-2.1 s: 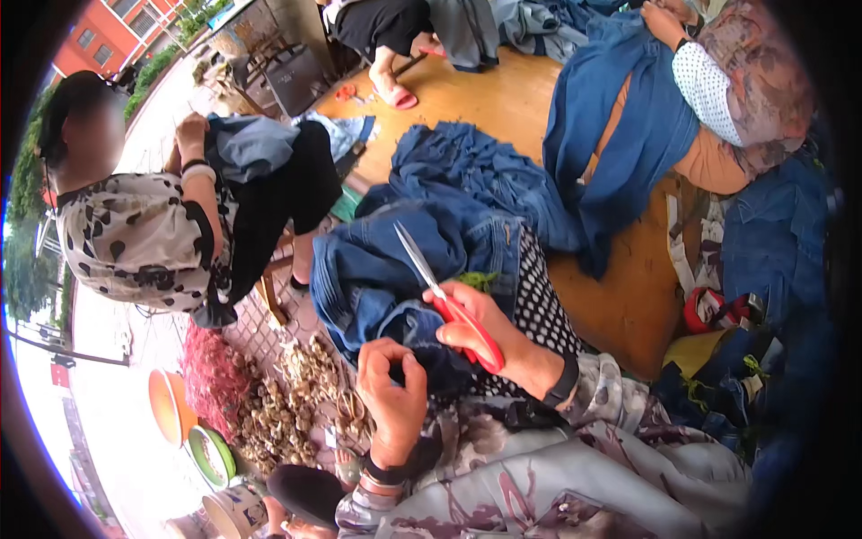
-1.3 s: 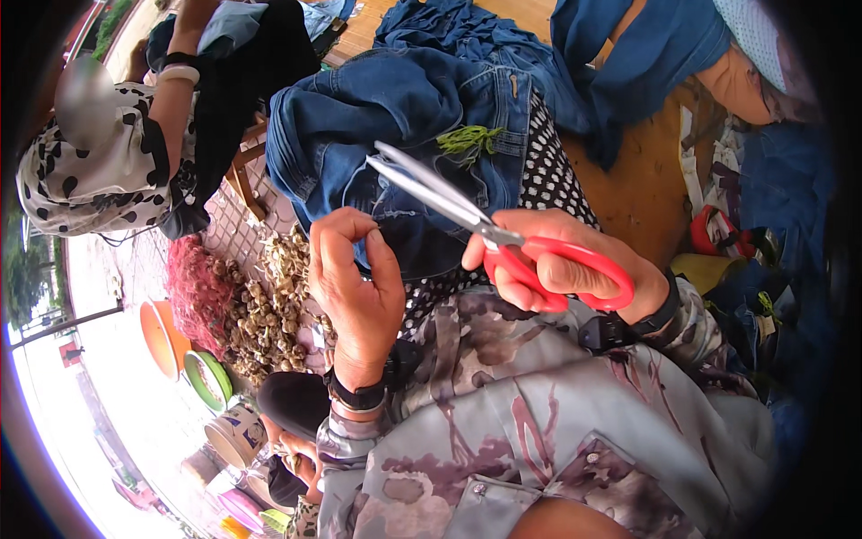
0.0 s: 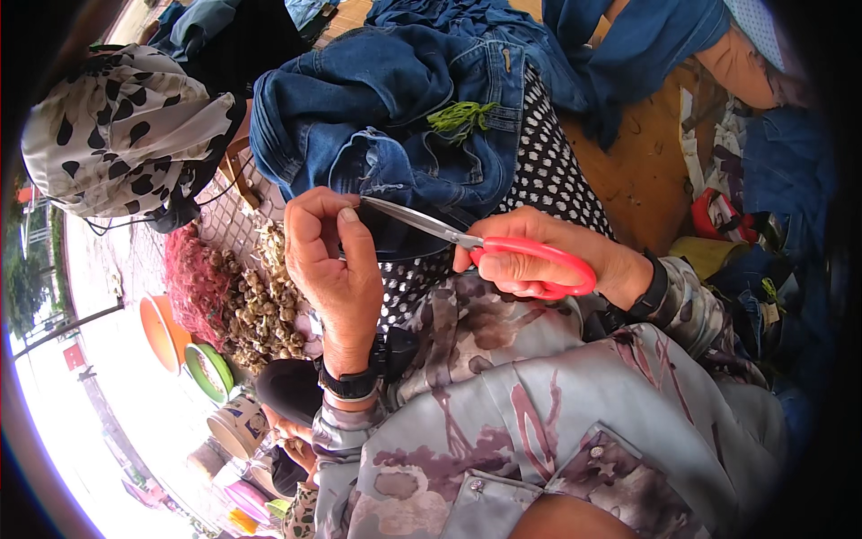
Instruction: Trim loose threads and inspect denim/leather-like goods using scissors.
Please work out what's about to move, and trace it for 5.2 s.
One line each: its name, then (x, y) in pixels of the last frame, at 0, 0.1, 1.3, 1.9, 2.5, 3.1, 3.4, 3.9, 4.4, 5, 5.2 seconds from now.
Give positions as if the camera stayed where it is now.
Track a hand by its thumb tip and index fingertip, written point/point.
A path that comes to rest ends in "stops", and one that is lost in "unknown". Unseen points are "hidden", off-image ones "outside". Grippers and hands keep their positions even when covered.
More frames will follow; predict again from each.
red-handled scissors: (471, 243) (471, 242) (428, 154) (441, 156) (443, 148) (492, 259) (488, 253) (478, 253) (467, 248) (514, 129) (474, 115)
dark blue jeans with green string tag: (391, 135) (388, 136) (376, 127) (369, 133) (372, 135) (377, 144) (375, 146) (377, 143) (377, 144) stops
left hand: (340, 209)/(347, 203) (337, 214)/(343, 208) (405, 196)/(403, 196) (418, 209)/(408, 191) (377, 211)/(386, 210) (368, 211)/(379, 202) (373, 212)/(381, 209) (375, 214)/(383, 207) (375, 212)/(383, 206) (355, 264)/(369, 283) (404, 281)/(394, 285)
right hand: (479, 262)/(466, 278) (480, 269)/(463, 276) (438, 213)/(404, 142) (442, 217)/(409, 150) (441, 210)/(412, 140) (517, 279)/(494, 294) (504, 266)/(488, 291) (499, 262)/(481, 293) (482, 262)/(467, 281) (488, 216)/(487, 133) (446, 201)/(452, 109)

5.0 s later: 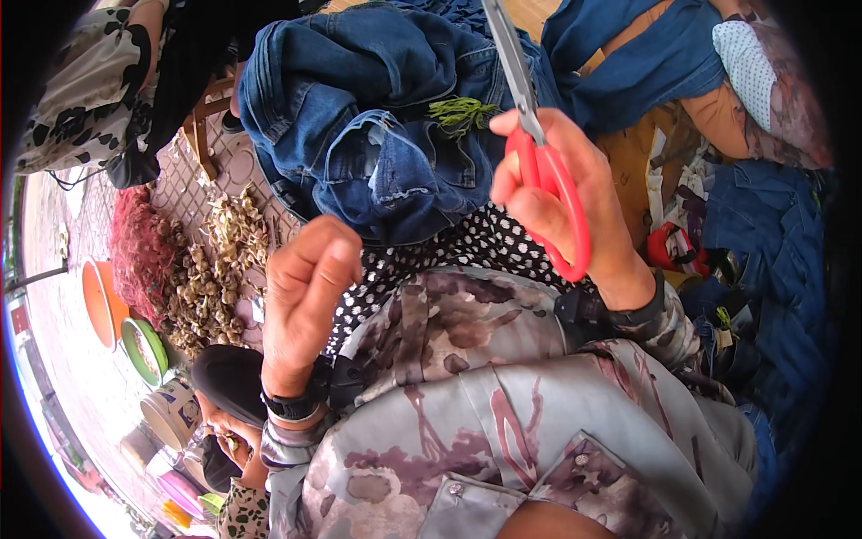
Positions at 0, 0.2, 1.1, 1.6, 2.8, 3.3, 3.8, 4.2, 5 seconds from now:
red-handled scissors: (532, 127) (495, 105) (455, 96) (460, 87) (472, 70) (448, 38) (404, 83) (408, 119) (397, 120)
dark blue jeans with green string tag: (384, 115) (384, 115) (374, 114) (371, 117) (328, 94) (317, 80) (294, 67) (286, 67) (302, 72)
left hand: (336, 239)/(345, 264) (381, 267)/(368, 270) (294, 179)/(307, 172) (377, 230)/(359, 213) (289, 156)/(300, 155) (279, 157)/(292, 149) (302, 165)/(289, 135) (294, 173)/(283, 138) (295, 185)/(284, 148)
right hand: (493, 206)/(502, 126) (451, 184)/(469, 97) (440, 173)/(425, 109) (447, 159)/(426, 102) (451, 145)/(436, 74) (427, 105)/(416, 51) (418, 165)/(381, 57) (448, 168)/(398, 92) (439, 145)/(386, 89)

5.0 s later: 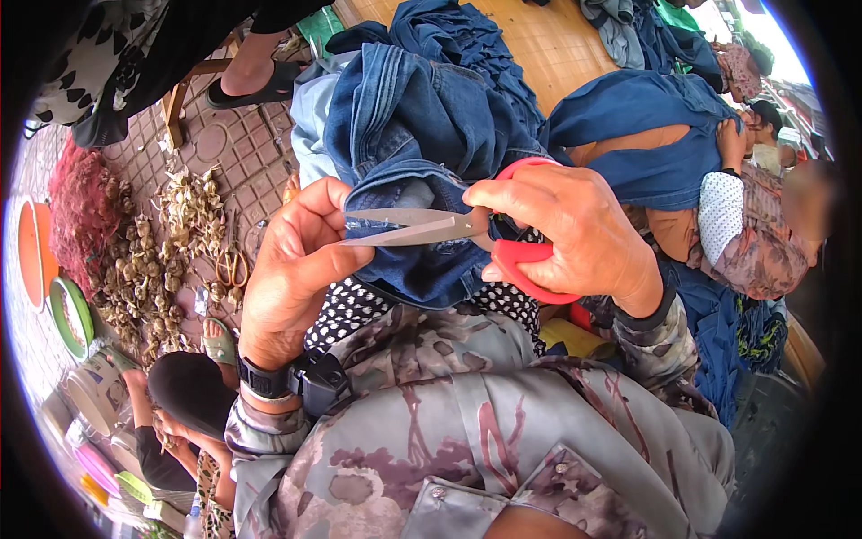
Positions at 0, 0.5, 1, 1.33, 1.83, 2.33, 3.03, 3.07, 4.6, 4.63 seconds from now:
red-handled scissors: (474, 225) (476, 228) (489, 225) (493, 225) (492, 233) (504, 141) (451, 187) (460, 184) (359, 408) (358, 404)
dark blue jeans with green string tag: (424, 159) (422, 164) (427, 164) (429, 167) (434, 166) (438, 177) (449, 172) (446, 171) (446, 218) (446, 219)
left hand: (370, 255)/(357, 208) (375, 253)/(364, 210) (392, 256)/(376, 222) (396, 257)/(380, 223) (393, 262)/(381, 229) (404, 258)/(376, 235) (391, 256)/(371, 235) (388, 257)/(367, 238) (347, 329)/(339, 272) (349, 326)/(342, 270)
right hand: (496, 253)/(481, 201) (500, 265)/(485, 215) (515, 252)/(501, 199) (527, 245)/(509, 201) (518, 256)/(510, 216) (475, 211)/(497, 124) (447, 238)/(462, 168) (449, 238)/(465, 170) (383, 377)/(376, 389) (383, 372)/(377, 382)

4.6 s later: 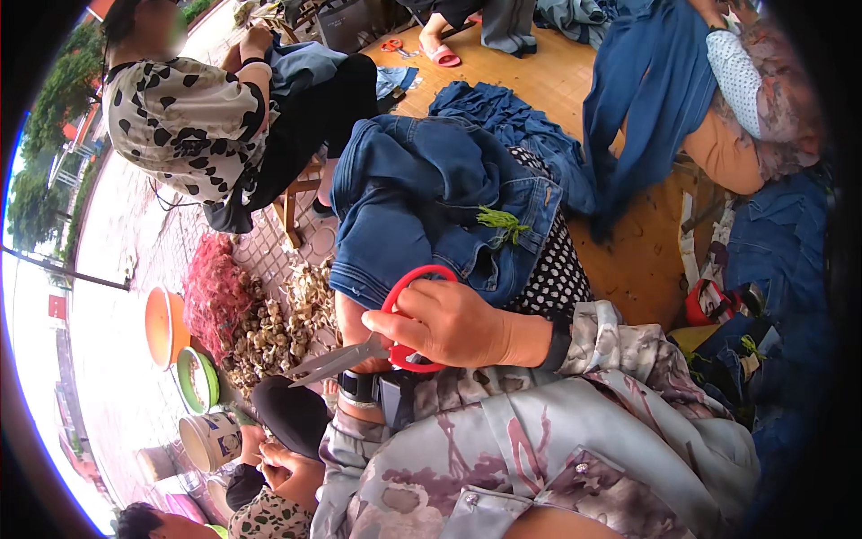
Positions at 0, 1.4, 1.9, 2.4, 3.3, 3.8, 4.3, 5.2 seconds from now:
red-handled scissors: (372, 349) (488, 212) (481, 264) (494, 267) (559, 201) (641, 114) (647, 164) (573, 182)
dark blue jeans with green string tag: (431, 209) (427, 215) (445, 206) (445, 208) (434, 215) (459, 118) (482, 181) (467, 228)
left hand: (379, 299)/(374, 262) (388, 277)/(401, 281) (351, 318)/(358, 322) (387, 287)/(386, 287) (357, 230)/(354, 224) (305, 73)/(289, 50) (325, 206)/(318, 184) (400, 188)/(396, 179)
right hand: (405, 336)/(374, 314) (473, 251)/(469, 202) (496, 290)/(487, 248) (508, 294)/(504, 253) (545, 220)/(565, 194) (617, 146)/(631, 112) (633, 203)/(638, 166) (560, 204)/(567, 171)

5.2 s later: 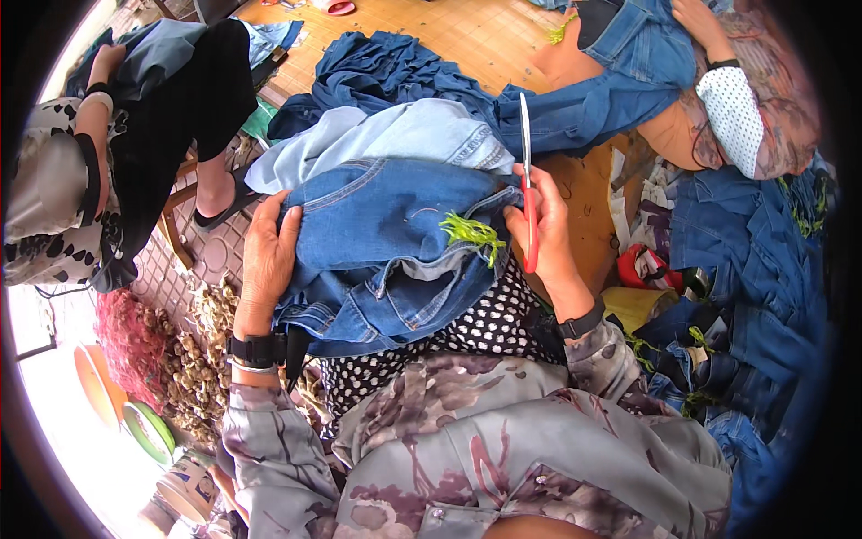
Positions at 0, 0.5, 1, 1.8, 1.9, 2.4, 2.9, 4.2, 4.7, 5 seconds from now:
red-handled scissors: (527, 182) (562, 160) (434, 172) (439, 164) (439, 163) (487, 182) (466, 302) (462, 295) (480, 283) (484, 249)
dark blue jeans with green string tag: (391, 249) (387, 247) (357, 251) (366, 249) (367, 251) (365, 261) (364, 255) (369, 248) (371, 249) (367, 256)
left hand: (295, 209)/(286, 192) (282, 230)/(261, 204) (371, 325)/(353, 302) (400, 323)/(385, 276) (398, 323)/(386, 278) (383, 313)/(372, 311) (380, 305)/(368, 309) (381, 296)/(370, 304) (386, 297)/(374, 306) (396, 308)/(384, 297)
right hand: (508, 210)/(518, 167) (520, 190)/(552, 131) (440, 205)/(432, 156) (443, 191)/(437, 154) (443, 192)/(438, 154) (464, 220)/(468, 163) (484, 332)/(463, 276) (499, 320)/(465, 275) (470, 336)/(473, 267) (452, 336)/(471, 197)

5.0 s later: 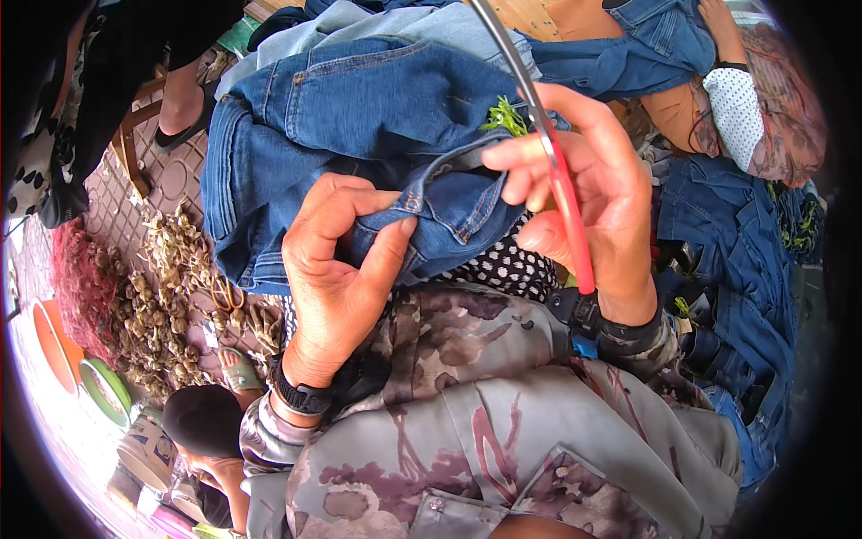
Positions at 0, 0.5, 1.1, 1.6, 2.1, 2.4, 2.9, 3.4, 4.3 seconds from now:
red-handled scissors: (550, 141) (445, 167) (515, 222) (535, 195) (520, 208) (511, 215) (467, 200) (557, 192) (507, 200)
dark blue jeans with green string tag: (370, 151) (373, 160) (365, 171) (365, 171) (357, 174) (369, 173) (381, 163) (375, 168) (484, 184)
left hand: (400, 221)/(389, 203) (379, 256)/(369, 206) (334, 244)/(312, 192) (361, 263)/(338, 238) (355, 260)/(351, 258) (294, 234)/(298, 238) (323, 205)/(299, 228) (313, 209)/(289, 240) (488, 193)/(482, 222)
right hand: (505, 245)/(525, 90) (452, 235)/(441, 160) (501, 258)/(488, 197) (505, 240)/(497, 174) unknown

